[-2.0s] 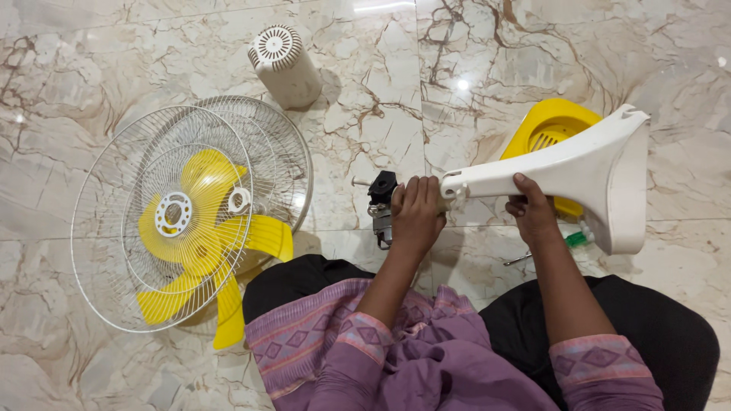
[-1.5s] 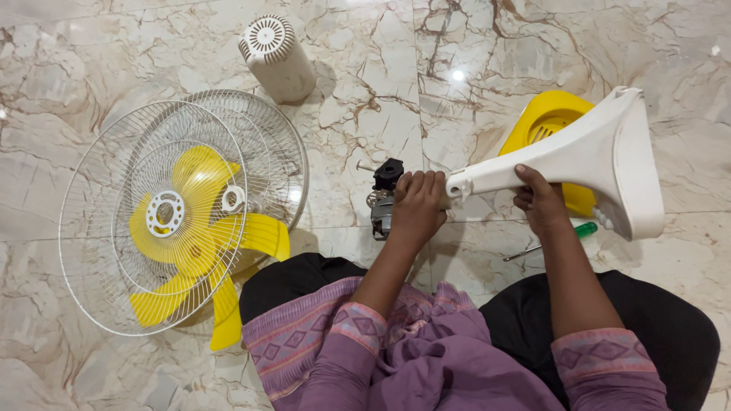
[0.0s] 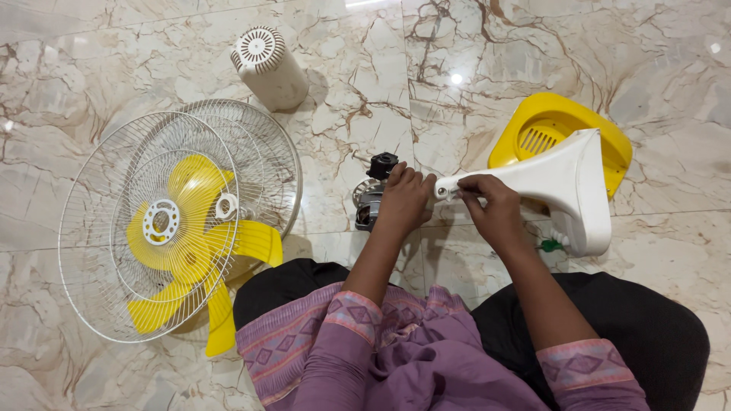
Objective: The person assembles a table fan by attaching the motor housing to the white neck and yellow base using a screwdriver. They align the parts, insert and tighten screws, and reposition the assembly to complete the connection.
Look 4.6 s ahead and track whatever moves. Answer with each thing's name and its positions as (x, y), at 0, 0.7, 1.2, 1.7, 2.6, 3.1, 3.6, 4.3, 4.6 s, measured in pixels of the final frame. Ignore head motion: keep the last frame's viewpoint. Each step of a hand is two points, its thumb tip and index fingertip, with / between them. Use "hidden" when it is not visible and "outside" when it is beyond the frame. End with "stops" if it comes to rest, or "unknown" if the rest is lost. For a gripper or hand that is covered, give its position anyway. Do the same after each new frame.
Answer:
right hand: (459, 191)/(462, 182) (449, 193)/(447, 184) (448, 197)/(444, 188) (453, 193)/(450, 182) (441, 200)/(439, 190) stops

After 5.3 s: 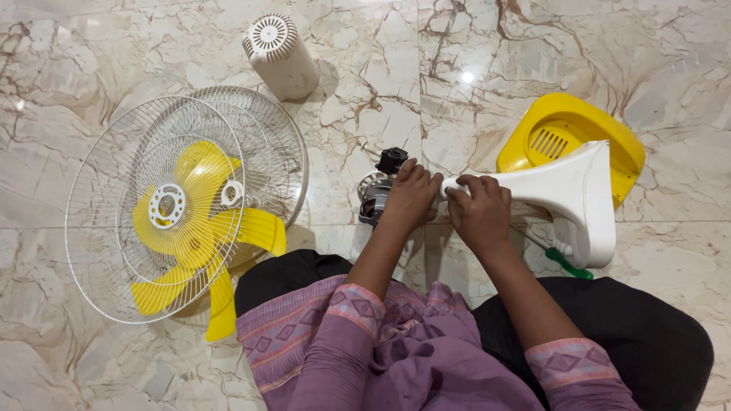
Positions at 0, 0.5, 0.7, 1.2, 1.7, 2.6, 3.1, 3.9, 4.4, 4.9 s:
white plastic fan neck: (555, 188) (555, 188) (555, 188) (555, 188) (557, 175) (540, 181) (547, 193) (544, 191) stops
metal fan motor: (383, 194) (381, 194) (380, 196) (382, 197) (381, 198) (389, 219) (391, 225) (387, 223) (395, 229) (391, 228)
left hand: (427, 210)/(437, 176) (428, 207)/(436, 171) (427, 198)/(437, 171) (433, 206)/(445, 187) (428, 202)/(439, 180) (428, 235)/(432, 206) (432, 241)/(437, 212) (429, 240)/(432, 211) (386, 205)/(399, 183) (378, 203)/(379, 186)
right hand: (451, 201)/(449, 192) (448, 213)/(448, 186) (455, 224)/(458, 189) (479, 210)/(492, 202) (513, 185)/(514, 176) (525, 187)/(557, 170) (531, 196)/(574, 173) (535, 203)/(559, 176) stops

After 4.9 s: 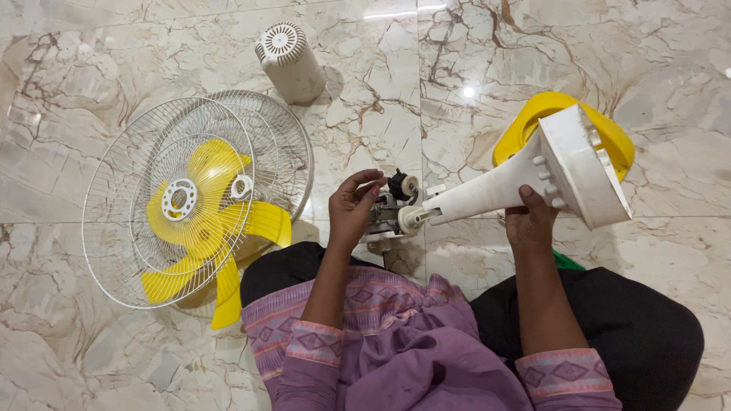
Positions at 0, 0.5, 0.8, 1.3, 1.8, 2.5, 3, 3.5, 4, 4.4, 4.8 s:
white plastic fan neck: (528, 177) (532, 180) (531, 180) (528, 181) (529, 181) (527, 178) (546, 183) (546, 195) (534, 175) (503, 130) (478, 114)
metal fan motor: (387, 213) (391, 211) (392, 212) (385, 209) (384, 210) (384, 211) (383, 218) (376, 228) (369, 225) (364, 221) (376, 230)
left hand: (376, 189)/(376, 174) (383, 196)/(384, 177) (384, 205)/(385, 174) (432, 227)/(421, 189) (439, 228)/(428, 187) (435, 229)/(429, 197) (438, 234)/(433, 201) (432, 236)/(434, 213) (428, 236)/(427, 212) (409, 215)/(404, 192) (413, 213)/(404, 193)
right hand: (521, 190)/(548, 166) (525, 189)/(539, 165) (524, 190)/(540, 166) (523, 190)/(539, 168) (524, 190)/(540, 169) (516, 179)/(549, 161) (534, 181)/(554, 177) (533, 192)/(531, 197) (517, 191)/(533, 185) (491, 204)/(508, 191) (440, 208)/(447, 190)

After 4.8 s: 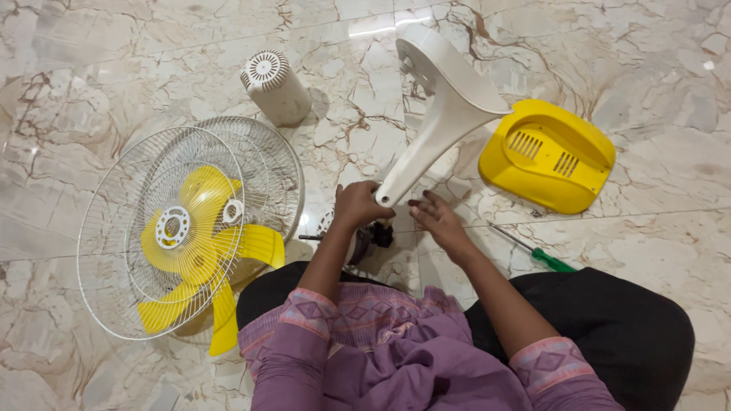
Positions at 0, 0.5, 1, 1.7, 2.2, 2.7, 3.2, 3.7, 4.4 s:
white plastic fan neck: (445, 116) (433, 116) (422, 115) (427, 115) (436, 119) stops
metal fan motor: (356, 235) (363, 247) (371, 249) (366, 246) (363, 251) (363, 250) (363, 250) (362, 251) (369, 250)
left hand: (391, 217)/(383, 198) (396, 226)/(380, 205) (401, 224)/(380, 206) (390, 220)/(379, 200) (383, 216)/(385, 207) (380, 201)/(384, 206) (382, 199)/(382, 206) (386, 212)/(381, 206) (381, 227)/(378, 201)
right hand: (416, 210)/(424, 192) (397, 201)/(397, 190) (396, 202)/(395, 194) (395, 203)/(398, 194) (394, 210)/(397, 193) (393, 209)/(398, 187) (395, 209)/(403, 189) (396, 209)/(401, 192) (394, 208)/(388, 204)

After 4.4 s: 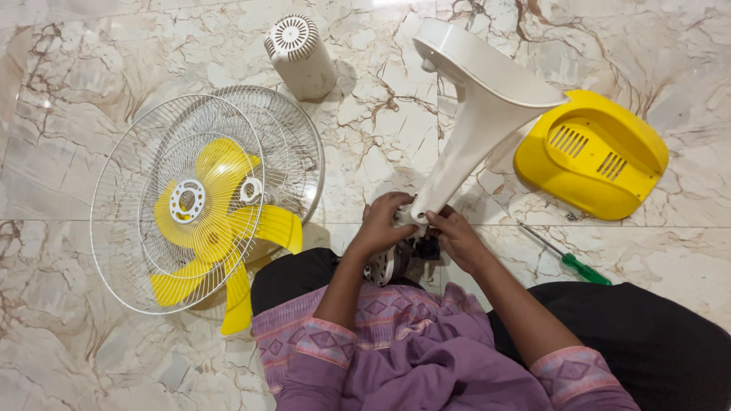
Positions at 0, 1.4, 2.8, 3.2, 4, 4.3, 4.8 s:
white plastic fan neck: (485, 114) (495, 120) (497, 121) (498, 121) (494, 120) (488, 119) (445, 111)
left hand: (414, 231)/(411, 201) (390, 210)/(376, 192) (386, 207)/(381, 189) (395, 209)/(395, 187) (426, 234)/(411, 207) (426, 230)/(410, 204) (423, 222)/(406, 189)

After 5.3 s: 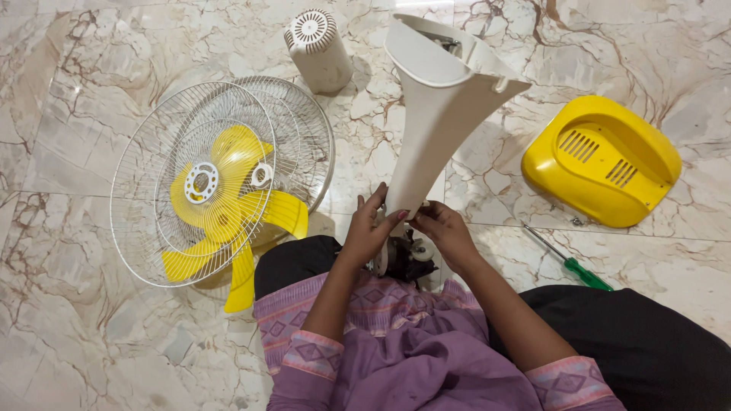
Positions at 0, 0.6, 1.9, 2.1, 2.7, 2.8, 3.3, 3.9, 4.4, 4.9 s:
white plastic fan neck: (439, 110) (477, 123) (506, 125) (506, 123) (519, 133) (521, 133) (523, 135) (472, 108) (495, 107) (519, 112)
metal fan motor: (400, 252) (388, 248) (376, 243) (376, 241) (375, 241) (375, 241) (375, 239) (388, 242) (395, 240) (398, 242)
left hand: (404, 214)/(390, 184) (415, 225)/(400, 196) (423, 228)/(409, 197) (423, 227)/(411, 198) (424, 227)/(415, 200) (424, 228)/(415, 200) (424, 229)/(416, 202) (401, 204)/(396, 182) (411, 195)/(410, 175) (421, 184)/(415, 174)
right hand: (420, 215)/(412, 210) (432, 217)/(421, 212) (432, 220)/(427, 214) (435, 221)/(428, 212) (437, 222)/(433, 213) (438, 221)/(433, 214) (437, 222)/(433, 212) (431, 211)/(422, 205) (429, 209)/(433, 183) (437, 208)/(438, 183)

